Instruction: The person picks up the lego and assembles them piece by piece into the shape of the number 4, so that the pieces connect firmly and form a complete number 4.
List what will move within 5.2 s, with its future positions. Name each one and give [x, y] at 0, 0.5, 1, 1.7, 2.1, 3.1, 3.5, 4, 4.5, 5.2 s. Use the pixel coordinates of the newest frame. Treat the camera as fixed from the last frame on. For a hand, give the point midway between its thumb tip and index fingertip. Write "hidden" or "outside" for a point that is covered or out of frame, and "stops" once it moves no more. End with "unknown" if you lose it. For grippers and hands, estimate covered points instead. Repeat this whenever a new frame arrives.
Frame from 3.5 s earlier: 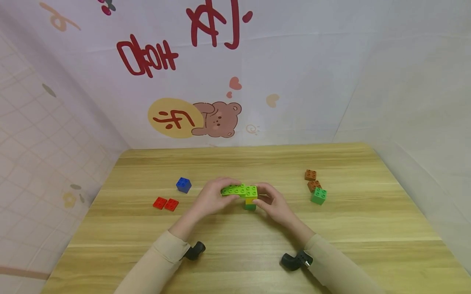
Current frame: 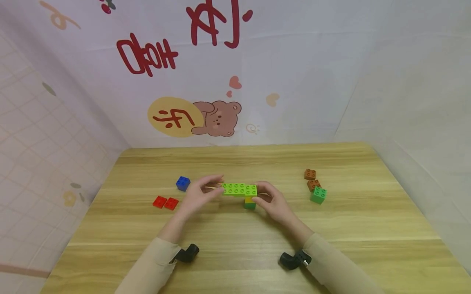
small red lego plate: [160, 202] [160, 202] [160, 202] [160, 202] [160, 202] [159, 202] [158, 197] [169, 194] [185, 194] [209, 194]
left hand: [223, 183] [192, 182] [173, 187] [162, 196] [163, 201] [160, 203] [160, 199] [170, 196] [188, 196] [212, 198]

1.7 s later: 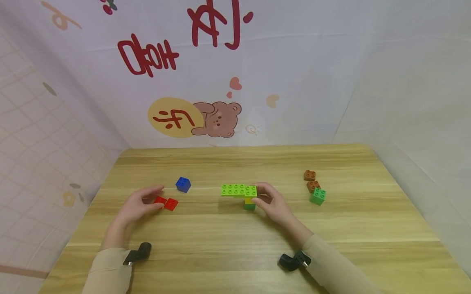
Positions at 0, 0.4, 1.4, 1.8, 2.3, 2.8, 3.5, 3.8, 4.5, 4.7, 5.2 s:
small red lego plate: [160, 202] [160, 202] [159, 202] [158, 197] [169, 194] [185, 194] [209, 195] [217, 194] [228, 197] [229, 197] hidden
left hand: [162, 197] [162, 201] [160, 204] [160, 200] [170, 196] [187, 196] [212, 198] [220, 197] [230, 194] stops

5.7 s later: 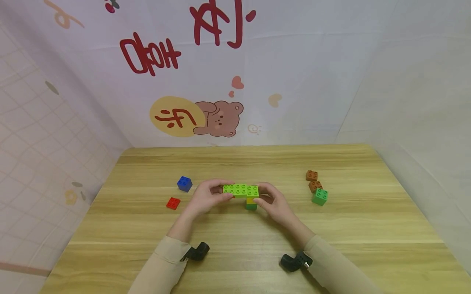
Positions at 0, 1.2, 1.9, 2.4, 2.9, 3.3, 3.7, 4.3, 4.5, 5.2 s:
left hand: [233, 190] [227, 189] [198, 188] [180, 191] [174, 197] [174, 202] [174, 204] [174, 207] [174, 207] [178, 206]

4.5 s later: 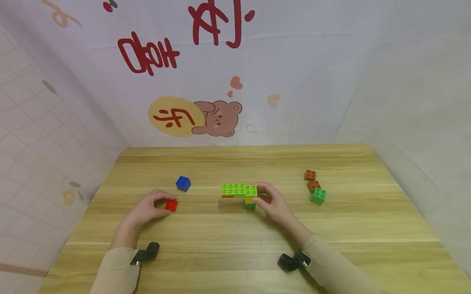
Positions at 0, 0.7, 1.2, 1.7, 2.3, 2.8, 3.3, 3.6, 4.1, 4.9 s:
small red lego plate: [171, 205] [175, 204] [189, 199] [203, 193] [221, 187] [235, 186] [247, 186] [250, 187] stops
left hand: [172, 207] [176, 206] [191, 202] [204, 196] [223, 190] [238, 187] [250, 188] [253, 189] stops

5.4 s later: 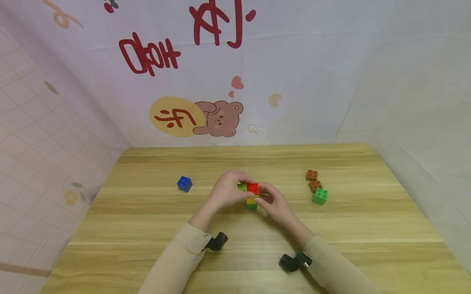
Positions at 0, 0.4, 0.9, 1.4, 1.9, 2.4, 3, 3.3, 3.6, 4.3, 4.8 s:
left hand: [255, 191] [255, 191] [255, 192] [255, 193] [255, 192] [246, 186] [217, 177] [203, 172] [191, 171] [184, 179] [185, 184]

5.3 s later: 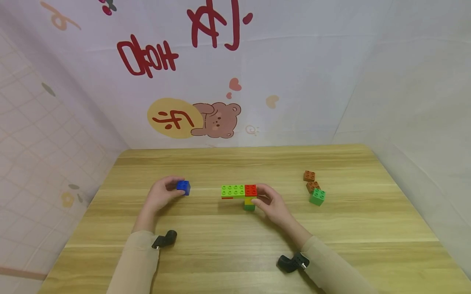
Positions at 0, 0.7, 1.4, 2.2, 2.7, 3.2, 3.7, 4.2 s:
blue lego brick: [183, 187] [198, 180] [224, 174] [248, 182] [251, 183] stops
left hand: [183, 186] [198, 178] [226, 174] [250, 183] [253, 184] stops

